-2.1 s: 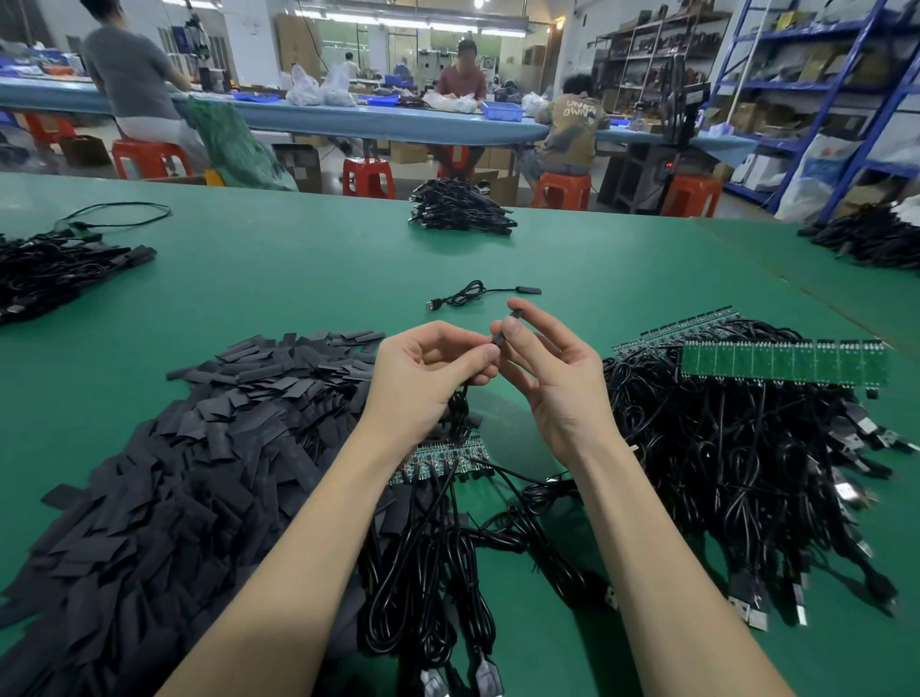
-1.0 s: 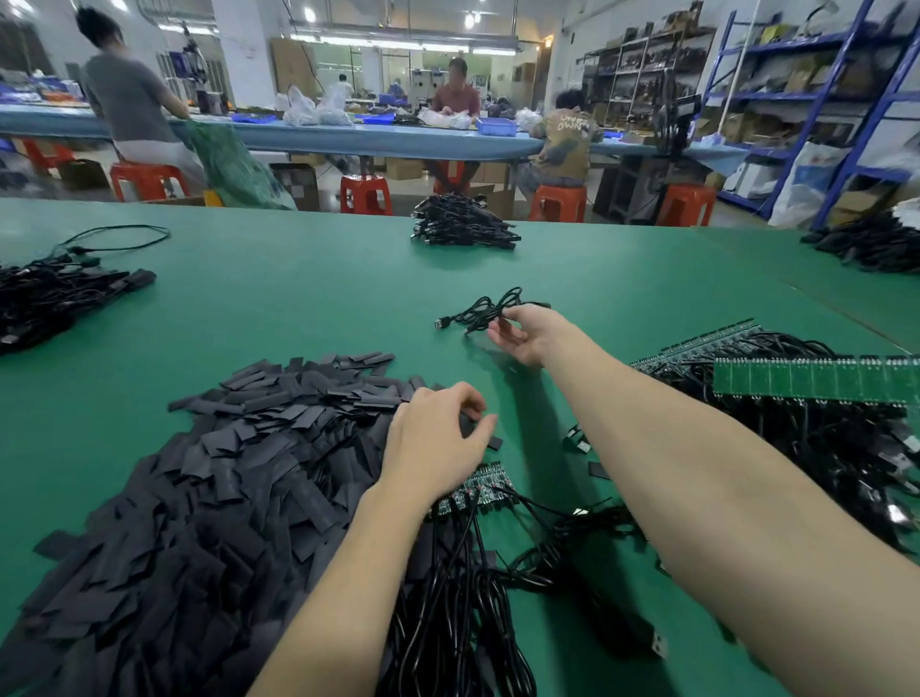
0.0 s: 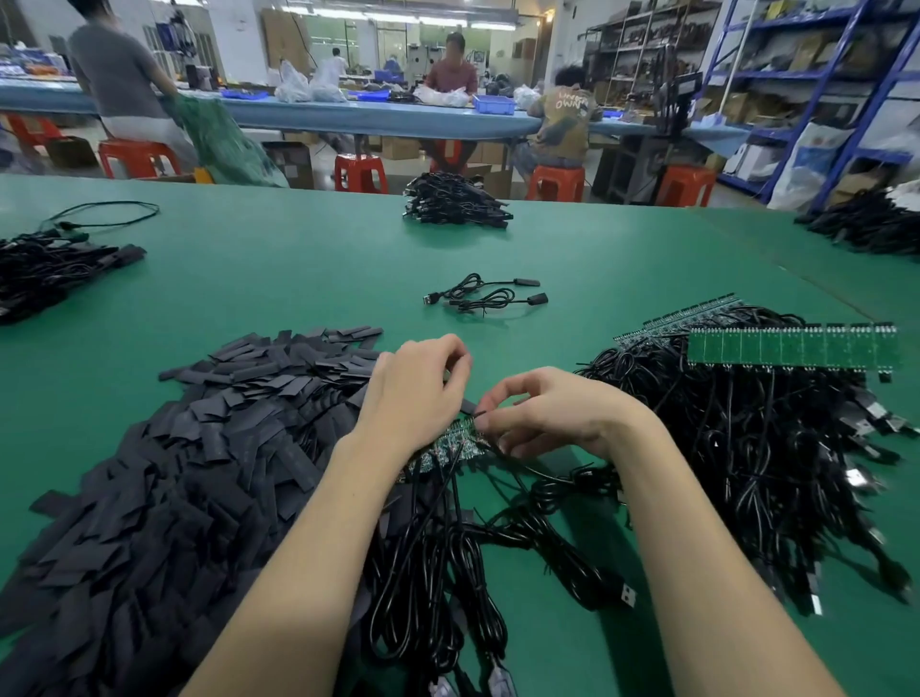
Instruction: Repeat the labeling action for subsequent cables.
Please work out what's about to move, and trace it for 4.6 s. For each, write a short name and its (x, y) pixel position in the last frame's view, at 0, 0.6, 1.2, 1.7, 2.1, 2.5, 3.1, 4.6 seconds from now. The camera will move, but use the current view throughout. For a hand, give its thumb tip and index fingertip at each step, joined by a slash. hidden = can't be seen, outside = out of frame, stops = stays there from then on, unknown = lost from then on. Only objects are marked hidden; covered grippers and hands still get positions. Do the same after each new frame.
coiled black USB cable: (551, 546) (540, 520) (533, 499) (528, 477) (521, 476) (515, 467) stops
circuit board strip with black cables: (450, 446) (474, 420) (453, 426) (446, 429) (448, 428) (461, 447) stops
flat black sleeve label: hidden hidden hidden hidden hidden (550, 299) (570, 301) (571, 337)
left hand: (468, 355)/(465, 367) (493, 322)/(452, 392) (484, 325)/(480, 393) (499, 360)/(491, 348) (496, 352)/(488, 340) (516, 344)/(514, 337) (523, 348)/(479, 340) (520, 365)/(473, 347)
right hand: (473, 431)/(480, 422) (488, 395)/(480, 394) (504, 371)/(501, 365) (510, 321)/(497, 334) (470, 415)/(467, 408) (545, 307)/(543, 307) (561, 310)/(570, 294) (561, 350)/(562, 331)

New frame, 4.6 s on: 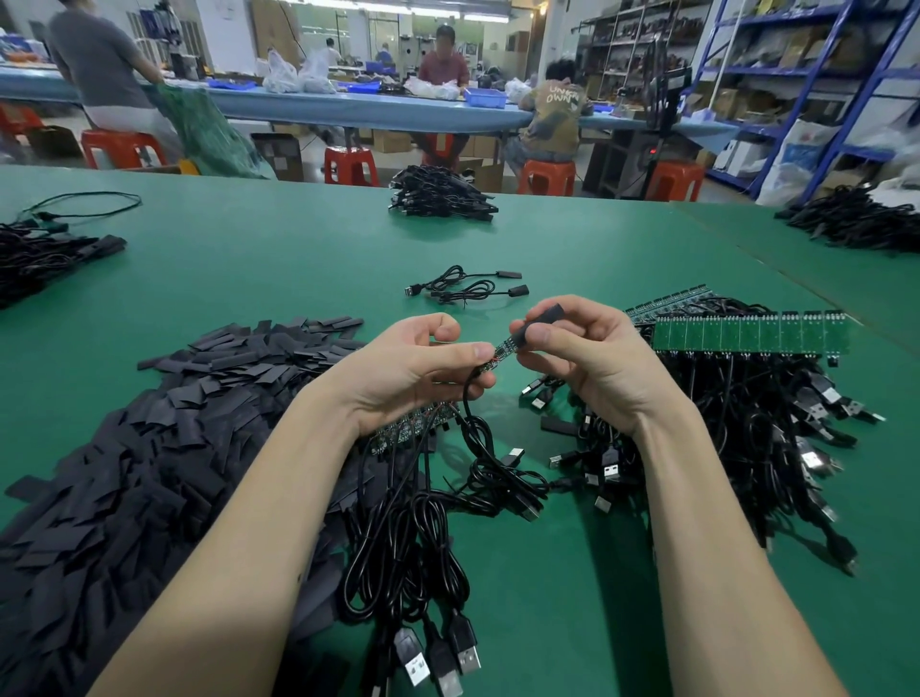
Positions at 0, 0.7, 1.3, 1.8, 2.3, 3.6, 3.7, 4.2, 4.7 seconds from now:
coiled black USB cable: (484, 450) (486, 447) (521, 336) (455, 373) (432, 409) (437, 399) (441, 399) (443, 397) (436, 395)
flat black sleeve label: (538, 325) (526, 332) (609, 251) (564, 292) (531, 312) (514, 309) (512, 308) (505, 310) (493, 297)
left hand: (489, 353)/(445, 335) (503, 347)/(462, 337) (535, 374)/(511, 333) (473, 333)/(465, 354) (498, 337)/(498, 335) (496, 337)/(488, 325) (497, 338)/(487, 325) (495, 335)/(486, 328) (478, 324)/(469, 320)
right hand: (528, 337)/(528, 319) (516, 347)/(513, 328) (598, 257)/(599, 250) (555, 296)/(551, 289) (527, 311)/(522, 307) (505, 307)/(497, 309) (511, 304)/(509, 287) (510, 298)/(511, 285) (509, 309)/(498, 298)

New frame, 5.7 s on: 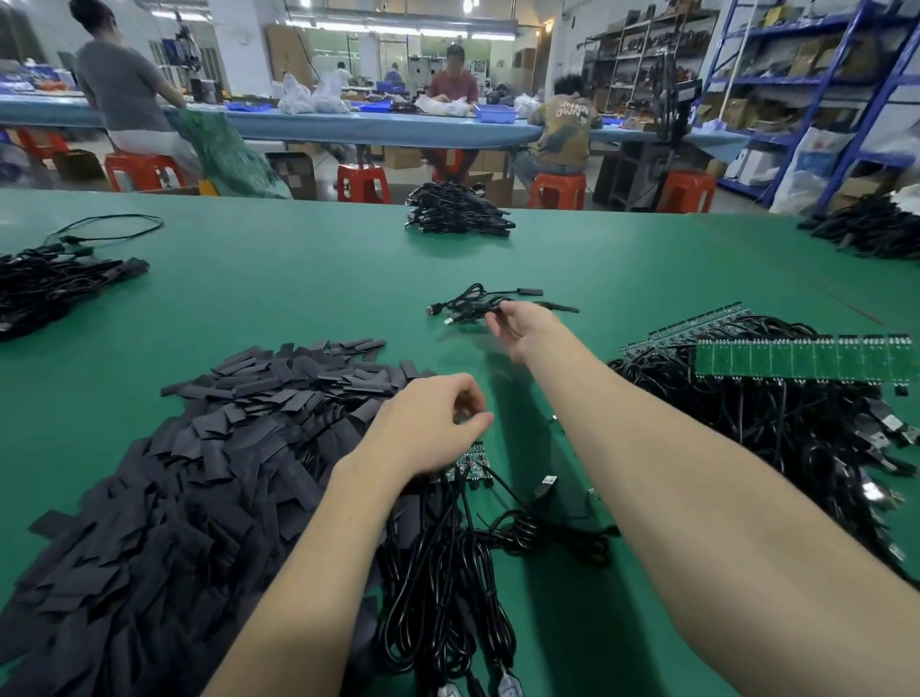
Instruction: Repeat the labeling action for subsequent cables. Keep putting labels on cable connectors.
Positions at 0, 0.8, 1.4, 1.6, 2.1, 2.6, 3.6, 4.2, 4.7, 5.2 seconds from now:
coiled black USB cable: (540, 535) (540, 535) (545, 532) (547, 533) (548, 533) (547, 531) (514, 453) (497, 454) (493, 451) (499, 457)
circuit board strip with black cables: (460, 464) (460, 464) (455, 444) (459, 444) (464, 443) (462, 441) (443, 476) stops
flat black sleeve label: hidden hidden hidden hidden hidden hidden hidden hidden (501, 356) (564, 316)
left hand: (491, 413)/(481, 413) (473, 378)/(475, 411) (496, 405)/(479, 414) (497, 422)/(486, 413) (491, 417)/(494, 411) (488, 415)/(492, 413) (473, 360)/(461, 349) (468, 356)/(456, 344) (495, 358)/(482, 353) (512, 368)/(495, 361)
right hand: (494, 310)/(494, 309) (501, 377)/(498, 389) (490, 431)/(495, 412) (504, 430)/(501, 417) (509, 421)/(503, 413) (509, 419)/(490, 408) (498, 383)/(491, 370) (474, 392)/(471, 398) (501, 341)/(510, 353) (566, 317)/(568, 301)

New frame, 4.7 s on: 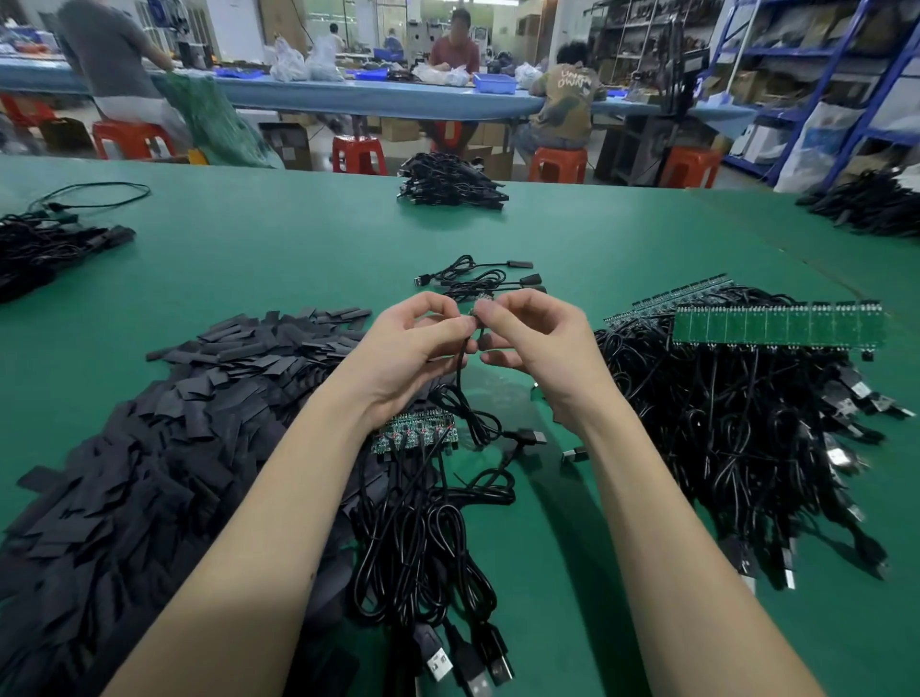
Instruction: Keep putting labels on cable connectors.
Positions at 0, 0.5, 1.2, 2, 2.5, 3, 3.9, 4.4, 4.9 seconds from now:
coiled black USB cable: (469, 414) (472, 418) (471, 416) (469, 415) (466, 414) (465, 414) (448, 435) (451, 433) (468, 420)
flat black sleeve label: (479, 322) (540, 281) (528, 290) (532, 283) (531, 283) (538, 283) (531, 319) (515, 324) (526, 319)
left hand: (474, 325)/(460, 319) (488, 333)/(472, 327) (491, 332)/(473, 325) (483, 327)/(469, 322) (481, 323)/(466, 319) (481, 325)/(461, 320) (484, 346)/(439, 333) (490, 345)/(444, 332) (497, 351)/(502, 338)
right hand: (478, 307)/(488, 319) (540, 282)/(544, 266) (526, 298)/(527, 278) (532, 288)/(520, 270) (530, 291)/(525, 272) (535, 293)/(531, 275) (530, 332)/(524, 307) (515, 330)/(506, 318) (520, 317)/(517, 319)

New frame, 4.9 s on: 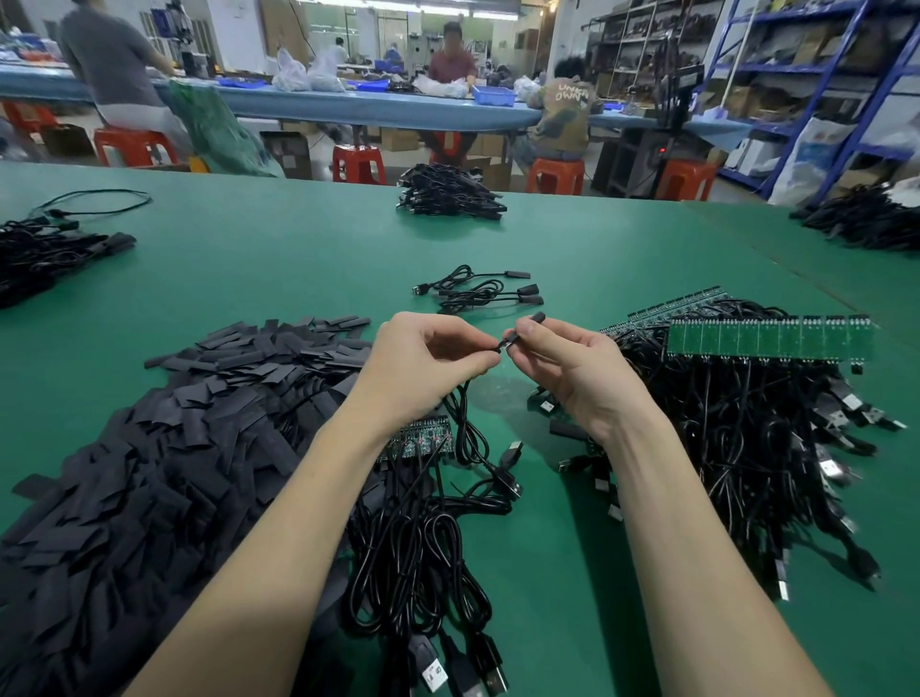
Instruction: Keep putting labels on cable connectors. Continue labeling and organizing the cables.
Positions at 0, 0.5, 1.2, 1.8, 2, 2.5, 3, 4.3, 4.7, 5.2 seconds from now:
coiled black USB cable: (466, 428) (464, 431) (465, 428) (472, 417) (473, 417) (475, 414) (493, 395) (474, 294) (464, 302) (464, 302)
coiled black USB cable: hidden hidden hidden hidden hidden hidden hidden hidden (412, 559) (399, 546)
circuit board strip with black cables: (415, 438) (415, 438) (415, 438) (415, 438) (415, 438) (415, 438) (415, 438) (415, 438) (415, 438) (435, 407)
flat black sleeve label: (523, 329) (516, 334) (515, 338) (503, 323) (503, 322) (504, 320) (532, 295) (536, 301) stops
left hand: (495, 360)/(500, 347) (497, 364)/(497, 348) (501, 364)/(500, 345) (497, 350)/(490, 336) (494, 350)/(489, 335) (496, 348)/(488, 332) (528, 390)/(491, 347) (488, 322)/(473, 295) (460, 381)/(459, 382) (470, 373)/(457, 377)
right hand: (518, 326)/(515, 329) (511, 335)/(502, 336) (508, 341)/(504, 340) (501, 317)/(506, 295) (500, 316)/(504, 296) (501, 314)/(506, 294) (526, 295)/(538, 277) (520, 324)/(516, 321) (466, 412)/(477, 431) (455, 389)/(459, 389)

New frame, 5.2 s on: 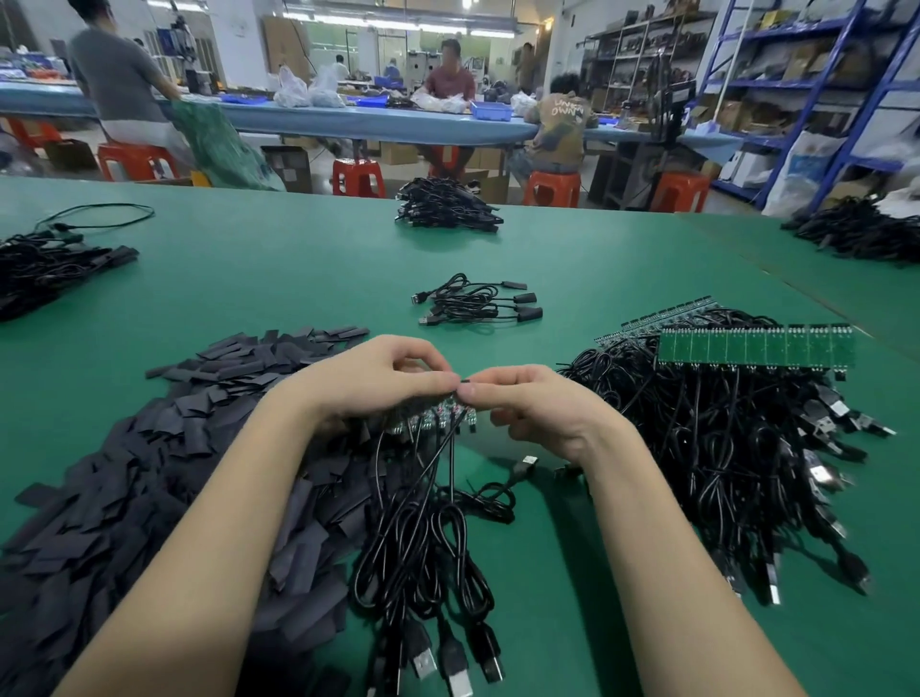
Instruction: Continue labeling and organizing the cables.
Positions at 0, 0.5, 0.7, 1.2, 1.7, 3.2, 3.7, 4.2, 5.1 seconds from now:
coiled black USB cable: (395, 553) (407, 553) (408, 553) (405, 539) (377, 540) (383, 510) (380, 504) (378, 499) (366, 499)
circuit board strip with black cables: (431, 415) (438, 402) (435, 402) (417, 402) (456, 449) (452, 455) stops
flat black sleeve label: hidden hidden hidden hidden hidden hidden (469, 377) (472, 343) (488, 337)
left hand: (466, 382)/(453, 386) (464, 394)/(469, 385) (461, 391)/(466, 381) (443, 387)/(445, 372) (477, 429)/(459, 419) (443, 372)/(440, 363) (452, 371)/(449, 363) (449, 356)/(449, 348) (452, 386)/(461, 375)
right hand: (451, 398)/(455, 398) (468, 382)/(467, 385) (465, 380)/(463, 379) (484, 369)/(495, 377) (431, 338)/(434, 331) (455, 379)/(449, 385) (479, 362)/(478, 380) (469, 341)/(478, 326) (489, 348)/(485, 330)

